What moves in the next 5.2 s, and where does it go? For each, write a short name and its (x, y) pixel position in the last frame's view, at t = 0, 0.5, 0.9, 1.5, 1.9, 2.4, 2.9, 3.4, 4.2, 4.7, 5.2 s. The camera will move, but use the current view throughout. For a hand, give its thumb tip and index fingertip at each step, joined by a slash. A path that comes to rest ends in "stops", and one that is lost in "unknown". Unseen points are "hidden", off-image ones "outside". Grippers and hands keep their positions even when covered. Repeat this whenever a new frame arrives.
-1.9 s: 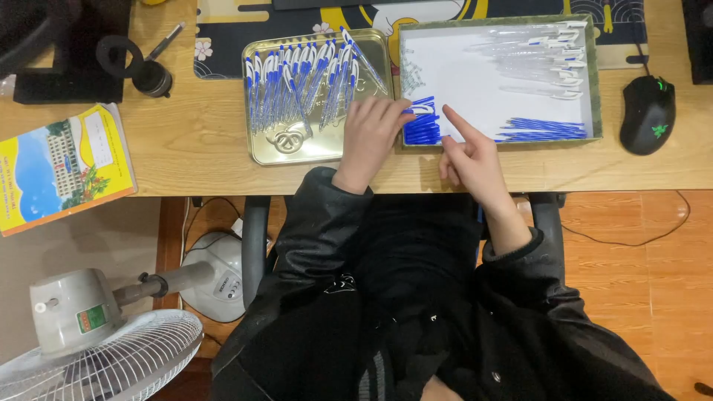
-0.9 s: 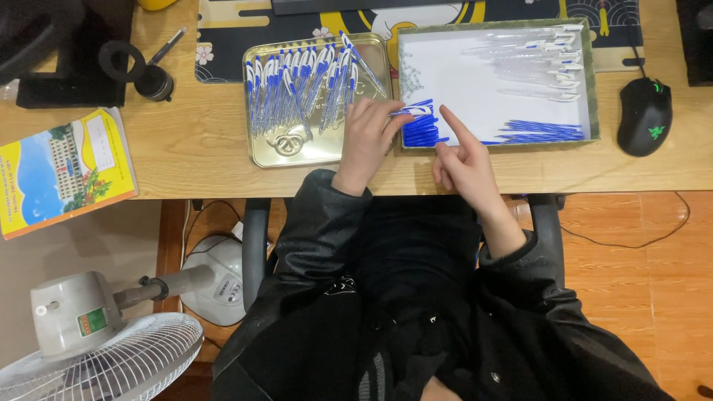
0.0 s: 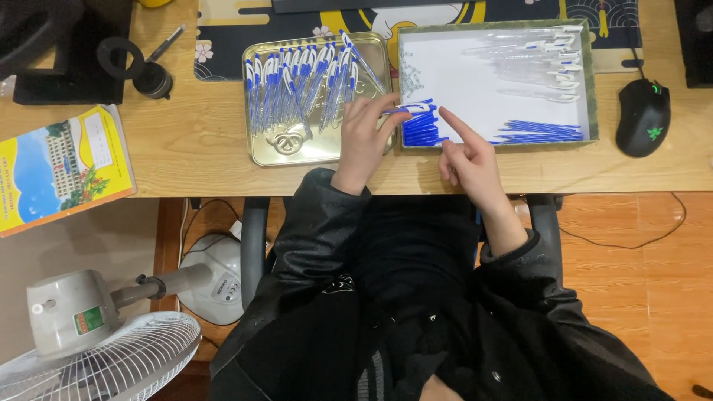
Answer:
blue and white retractable pen: (392, 111) (395, 113) (390, 109) (396, 113) (389, 113) (339, 75) (356, 85) stops
clear pen barrel with white clip: hidden hidden hidden hidden hidden hidden hidden (427, 107) (374, 74) (368, 85) (386, 123)
left hand: (409, 116)/(397, 98) (413, 121)/(400, 92) (406, 116)/(396, 102) (412, 119)/(401, 98) (407, 119)/(397, 105) (352, 100)/(338, 74) (370, 103)/(375, 89) (418, 126)/(414, 87) (372, 95)/(381, 84) (381, 106)/(377, 83) (406, 125)/(412, 98)
right hand: (448, 143)/(440, 109) (440, 149)/(432, 115) (446, 145)/(443, 107) (439, 150)/(435, 113) (435, 152)/(433, 111) (451, 141)/(447, 109) (528, 98)/(524, 88) (435, 118)/(435, 107) (416, 64)/(409, 54) (450, 48)/(440, 48) (422, 118)/(417, 111)

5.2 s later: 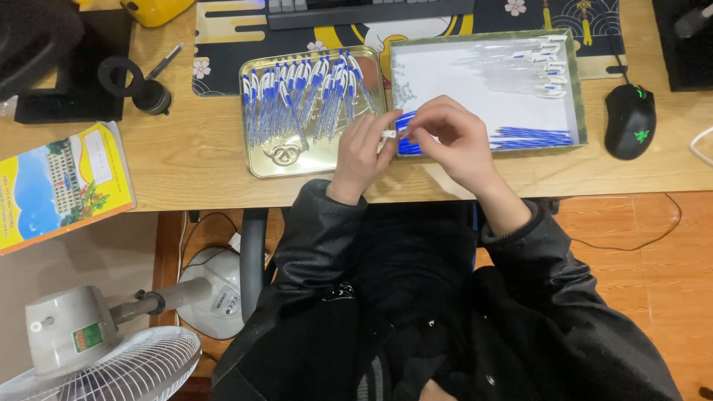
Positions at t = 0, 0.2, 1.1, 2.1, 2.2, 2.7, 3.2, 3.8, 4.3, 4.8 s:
clear pen barrel with white clip: (379, 134) (378, 133) (384, 134) (379, 131) (379, 131) (386, 142) (389, 144) (399, 150) (411, 152) (415, 137)
thin blue ink refill: hidden hidden hidden (516, 124) (516, 111) (440, 138) (424, 135) (445, 140) (442, 144) (424, 132)
left hand: (398, 135)/(403, 109) (404, 135)/(403, 112) (406, 135)/(401, 125) (401, 130)/(394, 124) (401, 131)/(395, 124) (410, 141)/(412, 136) (413, 142)/(412, 133) (420, 151)/(422, 126) (413, 157)/(420, 143) (395, 153)/(399, 140)
right hand: (413, 128)/(408, 122) (412, 129)/(410, 123) (416, 127)/(408, 115) (531, 127)/(536, 128) (534, 113)/(540, 118) (444, 141)/(438, 139) (443, 139)/(435, 140) (441, 142)/(433, 138) (434, 146)/(437, 141) (450, 123)/(462, 89)

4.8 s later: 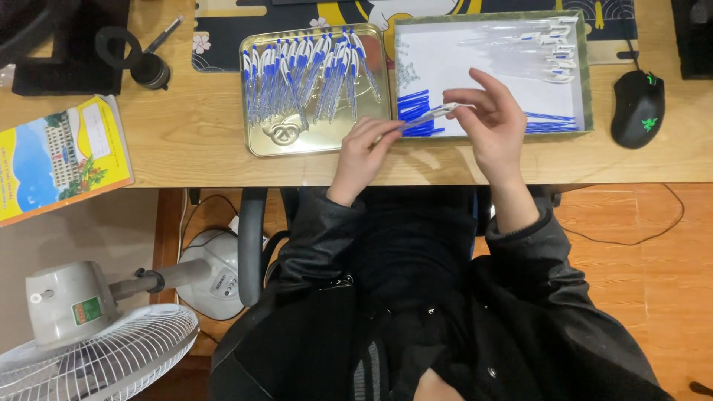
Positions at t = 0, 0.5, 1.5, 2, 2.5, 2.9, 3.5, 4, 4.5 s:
clear pen barrel with white clip: (419, 120) (387, 104) (393, 112) (394, 112) (397, 111) (386, 122) (394, 131) (396, 134) (389, 123)
thin blue ink refill: (429, 116) (385, 105) (386, 115) (388, 114) (390, 114) hidden hidden hidden hidden
blue pen plunger tube: hidden hidden (452, 75) (444, 86) (448, 79) (419, 112) (424, 130) (424, 132) (423, 117)
left hand: (398, 137)/(403, 123) (376, 123)/(378, 111) (381, 124)/(382, 114) (379, 125)/(381, 114) (383, 126)/(383, 116) (370, 126)/(373, 122) (379, 132)/(381, 126) (378, 130)/(382, 127) (369, 125)/(373, 121)
right hand: (455, 106)/(469, 71) (423, 94)/(429, 98) (447, 75)/(444, 75) (434, 91)/(432, 90) (465, 95)/(459, 69) (446, 127)/(438, 104) (427, 133)/(427, 118) (426, 134)/(425, 124) (442, 132)/(437, 113)

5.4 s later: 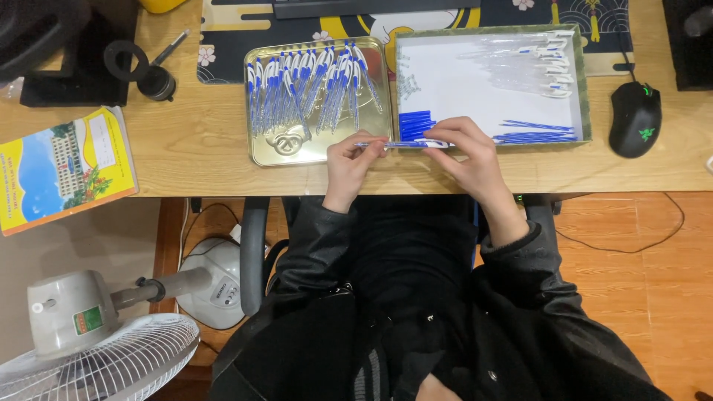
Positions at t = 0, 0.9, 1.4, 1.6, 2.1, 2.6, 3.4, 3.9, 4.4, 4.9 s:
clear pen barrel with white clip: (401, 145) (391, 132) (401, 146) (402, 148) (300, 106) (300, 104) hidden hidden hidden hidden
blue pen plunger tube: (430, 144) (420, 127) (424, 148) (425, 151) hidden hidden hidden hidden hidden hidden
clear pen barrel with white clip: hidden hidden hidden hidden hidden hidden (462, 106) (341, 115) (369, 120) (376, 125)
left hand: (384, 142)/(388, 139) (369, 130)/(375, 130) (383, 138)/(386, 143) (386, 142)/(391, 143) (290, 117)/(289, 107) (312, 117)/(303, 109) (385, 143)/(393, 153) (354, 120)/(361, 119) (376, 133)/(378, 126) (382, 137)/(385, 131)
right hand: (425, 147)/(425, 134) (439, 140)/(435, 122) (423, 154)/(425, 141) (424, 157)/(428, 146) (451, 131)/(452, 116) (499, 106)/(498, 105) (462, 120)/(457, 111) (423, 125)/(418, 115) (489, 85)/(488, 84) (406, 51)/(407, 56)

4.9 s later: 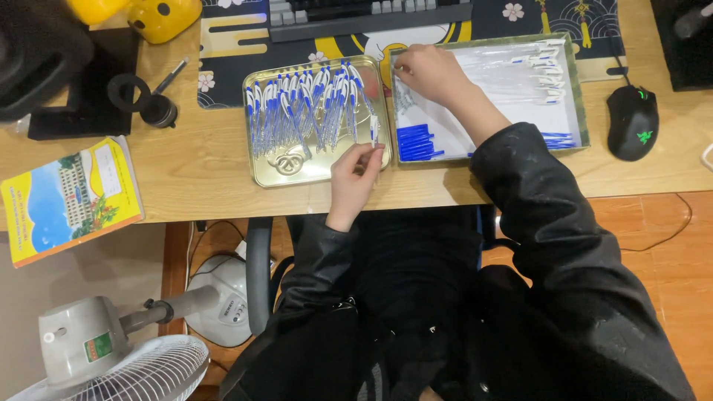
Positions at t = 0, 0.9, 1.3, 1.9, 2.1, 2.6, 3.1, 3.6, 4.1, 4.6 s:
clear pen barrel with white clip: (373, 143) (392, 155) (388, 154) (299, 304) hidden hidden hidden hidden hidden (313, 351)
left hand: (380, 154)/(383, 148) (394, 164)/(393, 154) (392, 163)/(391, 155) (358, 281)/(359, 274) (419, 292)/(416, 290) (409, 303)/(416, 306) (390, 313)/(414, 321) (430, 303)/(453, 329) (366, 377)/(353, 373) (408, 320)/(383, 285)
right hand: (400, 68)/(401, 72) (409, 142)/(412, 130) (428, 241)/(429, 244) outside (454, 380)/(471, 384) (454, 287)/(459, 287) (495, 226)/(492, 226) (526, 332)/(510, 317) (694, 303)/(682, 302) (645, 310)/(630, 302)

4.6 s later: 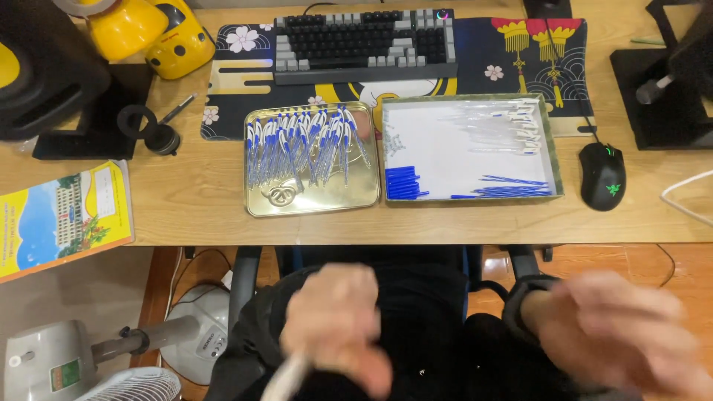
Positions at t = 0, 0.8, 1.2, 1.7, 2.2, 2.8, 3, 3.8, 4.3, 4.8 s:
clear pen barrel with white clip: (292, 373) (392, 181) (390, 176) (391, 175) (383, 167) (382, 173) (380, 173) (377, 174) (379, 175) (384, 181)
thin blue ink refill: hidden hidden hidden hidden (503, 150) (451, 156) (453, 156) (388, 170) (379, 175) (384, 181)
left hand: (388, 344)/(366, 310) (384, 185)/(395, 174) (385, 181)/(392, 167) (384, 183)/(391, 168) (378, 180)/(383, 161) (378, 180)/(378, 174) (378, 180)/(377, 174) (377, 180)/(376, 174) (379, 182)/(379, 175) (385, 187)/(387, 179)
right hand: (624, 351)/(608, 342) (420, 168)/(421, 160) (498, 165)/(496, 165) (511, 176)/(519, 177) (502, 154)/(500, 140) (449, 158)/(448, 156) (447, 160)/(446, 156) (415, 167)/(413, 162) (419, 171)/(421, 164) (400, 185)/(394, 175)

